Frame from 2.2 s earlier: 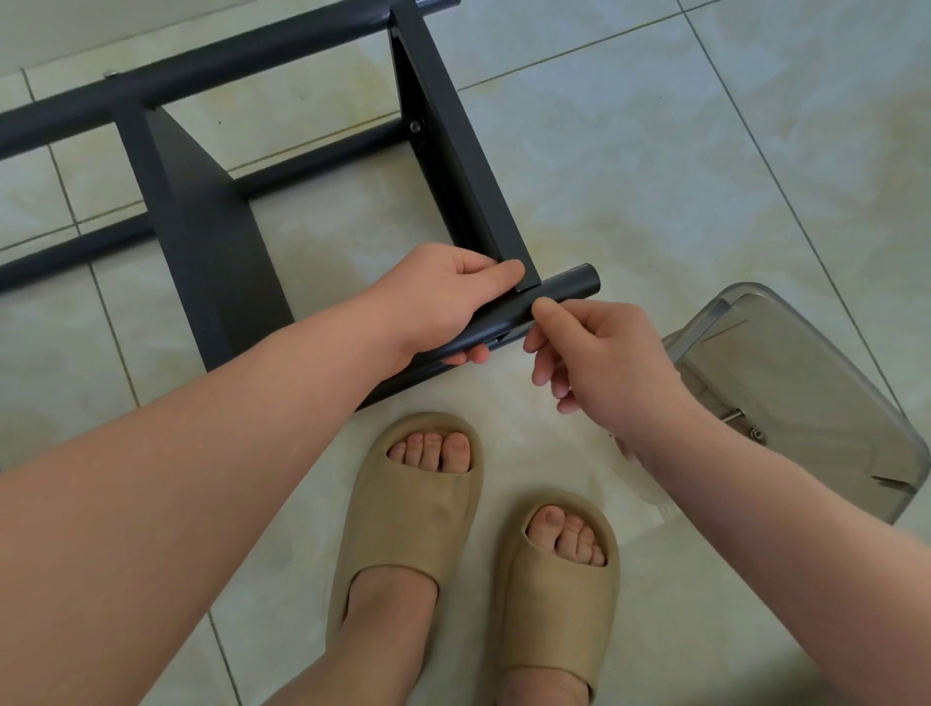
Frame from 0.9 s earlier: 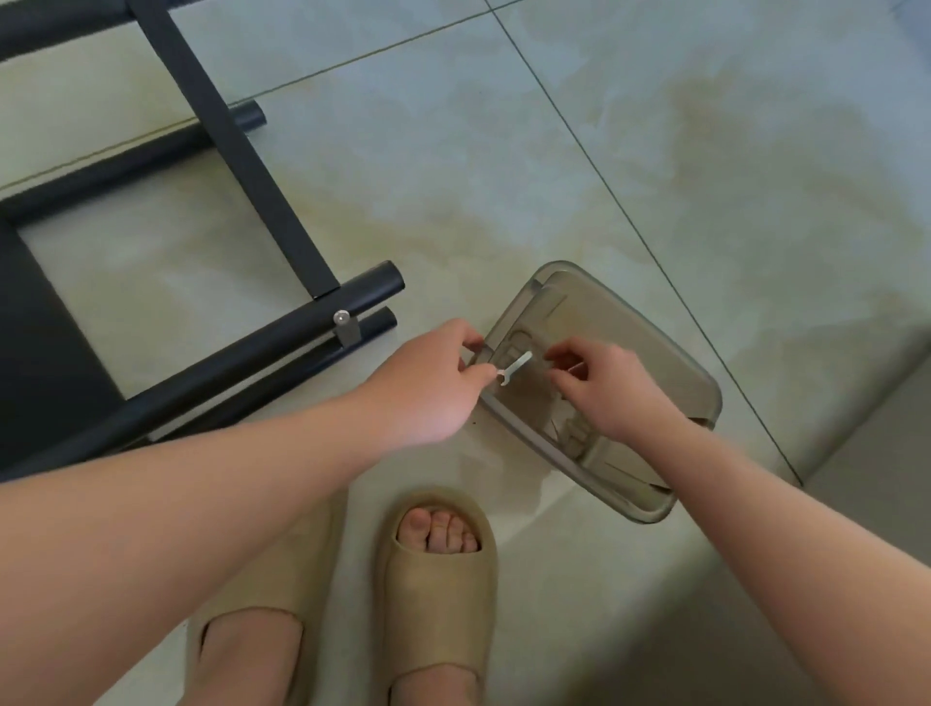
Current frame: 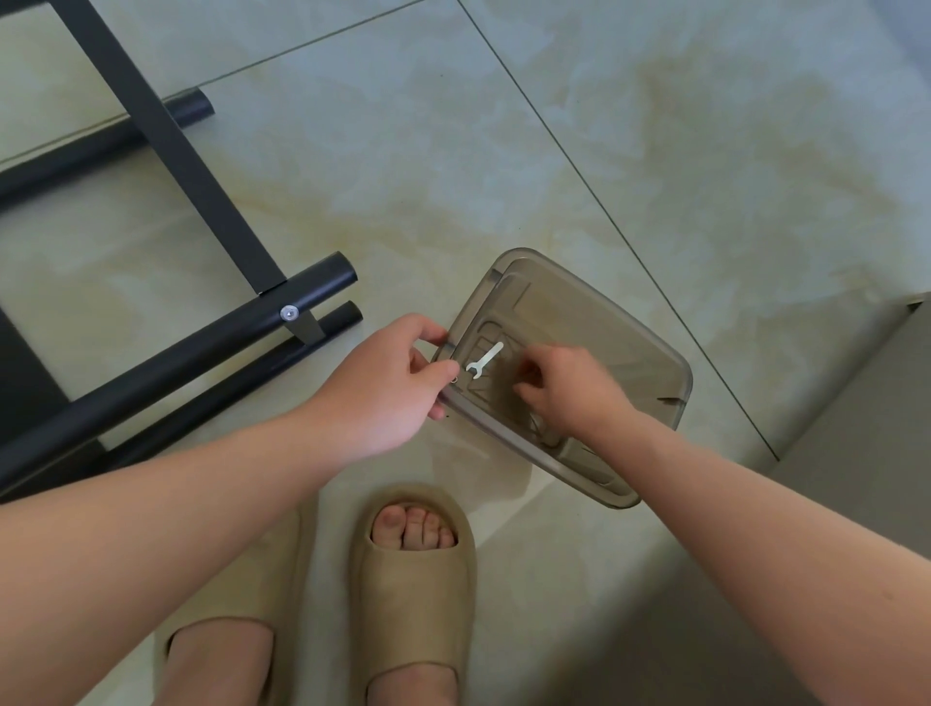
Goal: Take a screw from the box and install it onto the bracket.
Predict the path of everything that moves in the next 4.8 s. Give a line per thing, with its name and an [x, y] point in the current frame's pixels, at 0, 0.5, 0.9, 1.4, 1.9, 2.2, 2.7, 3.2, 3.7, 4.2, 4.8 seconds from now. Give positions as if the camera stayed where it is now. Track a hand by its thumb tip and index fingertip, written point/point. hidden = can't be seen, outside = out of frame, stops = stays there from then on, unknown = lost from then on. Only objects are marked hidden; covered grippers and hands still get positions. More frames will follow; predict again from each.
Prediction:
black metal shelf rack: [109, 262] [109, 262] [109, 262] [109, 262] outside outside outside outside outside outside outside
translucent plastic box: [560, 376] [562, 376] [547, 403] stops
small metal nut: hidden hidden [475, 337] [237, 310] hidden hidden hidden hidden hidden hidden hidden
left hand: [454, 359]/[454, 339] [449, 372]/[457, 348] [395, 305]/[405, 331] [264, 284]/[299, 278] [189, 255]/[190, 252] [250, 280]/[243, 300] [289, 323]/[302, 326] [298, 327]/[301, 331] [294, 327]/[279, 331] [291, 328]/[313, 334] [298, 325]/[314, 328]
right hand: [525, 385]/[523, 375] [450, 386]/[450, 385] [484, 343]/[482, 336] [313, 248]/[295, 228] [277, 317]/[299, 286] [280, 327]/[312, 295] [286, 350]/[336, 318] [289, 361]/[201, 196] stops

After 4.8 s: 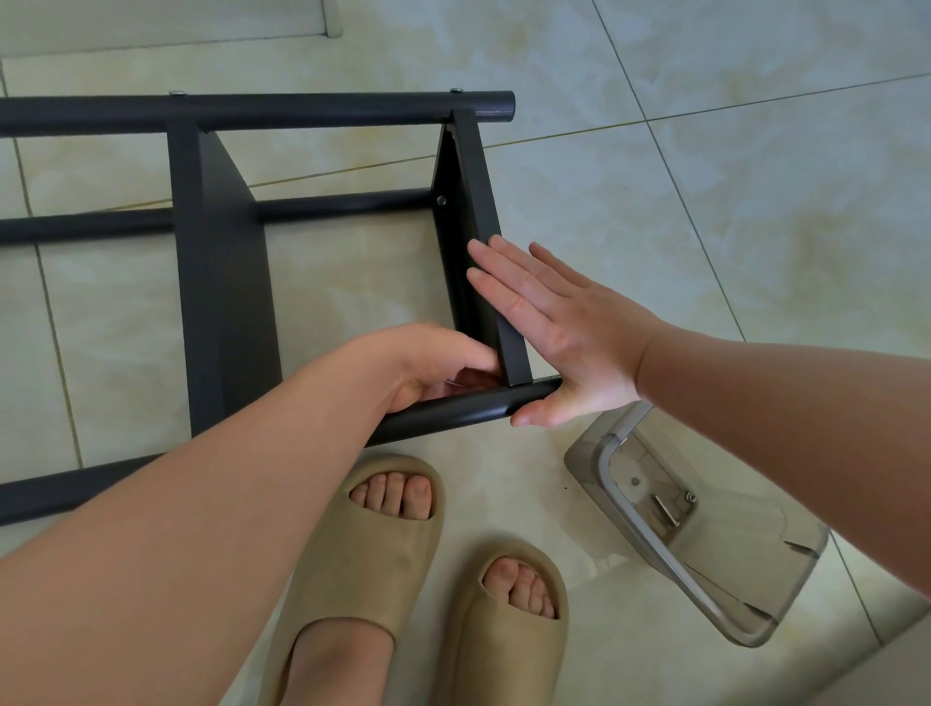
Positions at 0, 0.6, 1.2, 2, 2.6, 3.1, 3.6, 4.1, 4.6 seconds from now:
left hand: [505, 381]/[515, 387] [499, 384]/[508, 388] [497, 385]/[515, 391] [493, 389]/[508, 394] [489, 386]/[502, 404] [499, 383]/[512, 396] [502, 381]/[514, 391] stops

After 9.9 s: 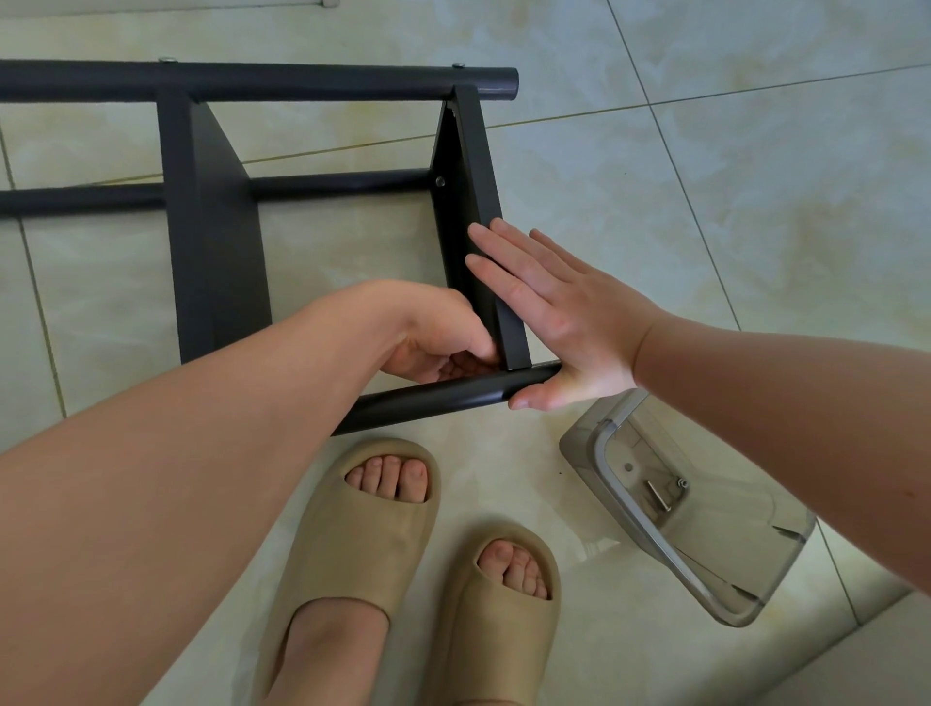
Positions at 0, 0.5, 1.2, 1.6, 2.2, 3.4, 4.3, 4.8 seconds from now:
black metal shelf rack: [240, 255] [242, 257] [242, 256] [242, 256] [242, 255] [242, 256] [234, 266] [242, 309]
left hand: [495, 371]/[512, 374] [499, 367]/[505, 377] [497, 364]/[515, 367] [494, 369]/[503, 367] [494, 369]/[501, 373] [497, 367]/[512, 368] [403, 407]/[366, 386] [391, 187]/[354, 175]
right hand: [499, 394]/[478, 249] [501, 394]/[478, 249] [501, 393]/[479, 249] [501, 394]/[477, 249] [500, 394]/[478, 250] [499, 394]/[479, 249] [499, 392]/[496, 272] [547, 301]/[625, 59]

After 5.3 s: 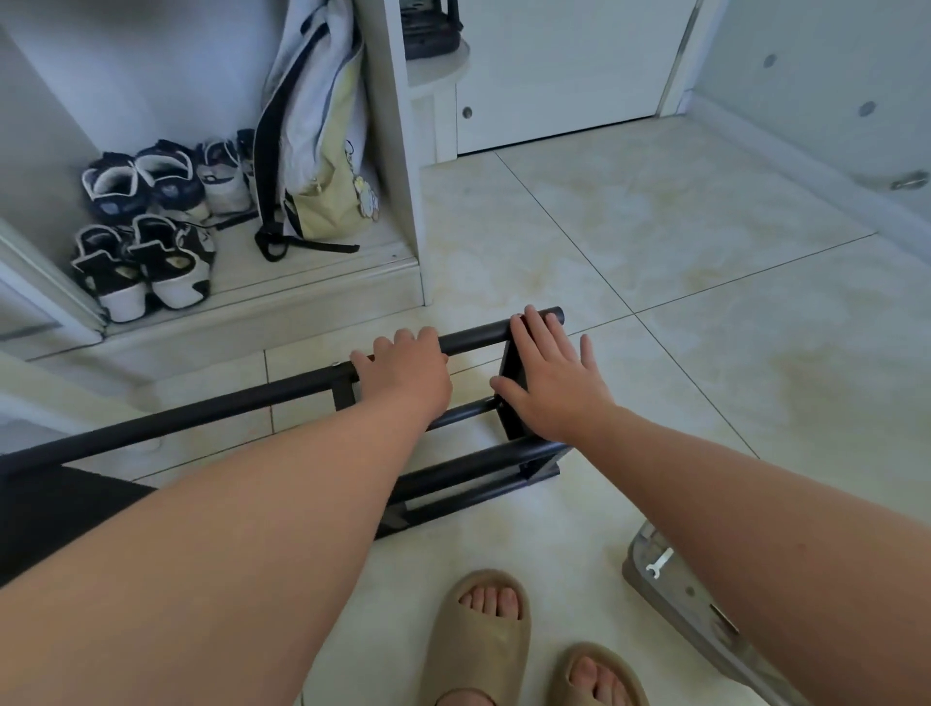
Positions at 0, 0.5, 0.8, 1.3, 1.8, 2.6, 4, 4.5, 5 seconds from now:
black metal shelf rack: [342, 422] [353, 412] [353, 412] [353, 412] [353, 412] [353, 412] [357, 390] stops
silver screw: [725, 617] [725, 617] [725, 617] [725, 617] [709, 578] [665, 469] [580, 449] stops
left hand: [434, 353]/[428, 348] [516, 369]/[496, 317] [694, 451]/[693, 397] [651, 523]/[641, 501] [646, 524]/[640, 537] [575, 447]/[569, 466] [568, 415]/[552, 439] stops
right hand: [493, 372]/[517, 312] [586, 401]/[600, 338] [736, 523]/[738, 462] [785, 613]/[757, 599] [744, 609]/[734, 606] [692, 482]/[668, 478] [596, 458]/[592, 464] [588, 459]/[584, 465] [584, 460]/[586, 461]

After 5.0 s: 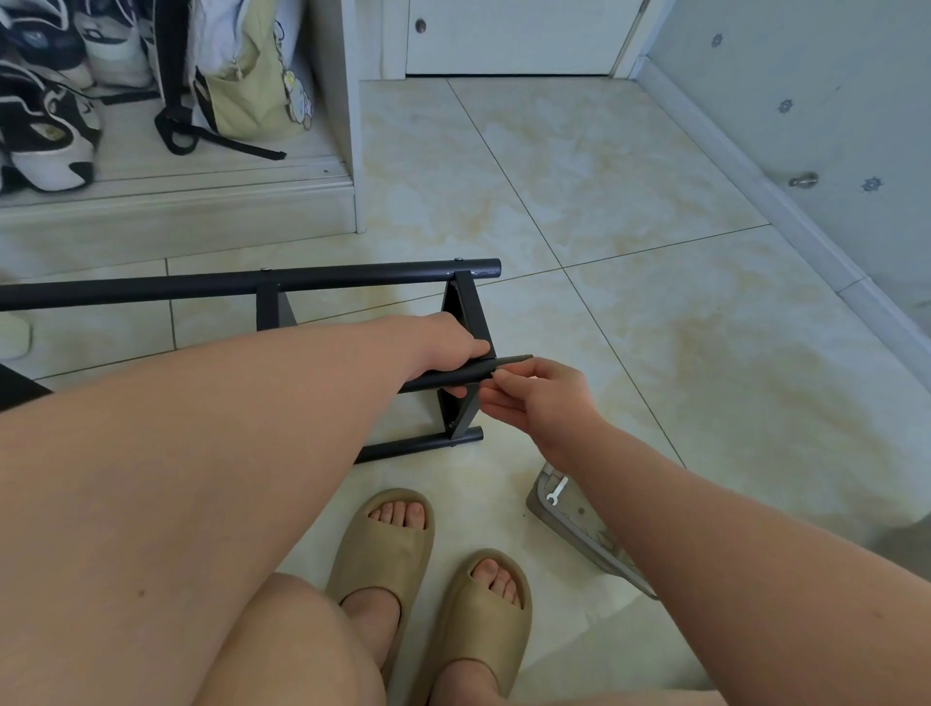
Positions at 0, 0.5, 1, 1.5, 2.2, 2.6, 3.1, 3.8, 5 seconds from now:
black metal shelf rack: [279, 323] [277, 323] [278, 327] [277, 338] [277, 338] [277, 338] [277, 338] [277, 338] [216, 455]
left hand: [484, 345]/[471, 369] [484, 347]/[472, 368] [485, 347]/[474, 365] [465, 332]/[456, 342] [591, 512]/[580, 498] [561, 517]/[542, 514] [565, 521]/[561, 509] [543, 328]/[573, 374] [412, 496]/[385, 515]
right hand: [497, 383]/[499, 383] [496, 384]/[502, 385] [498, 383]/[505, 382] [501, 370]/[512, 369] [658, 521]/[626, 507] [634, 514]/[624, 510] [619, 513]/[612, 511] [591, 338]/[588, 338] [462, 535]/[490, 525]

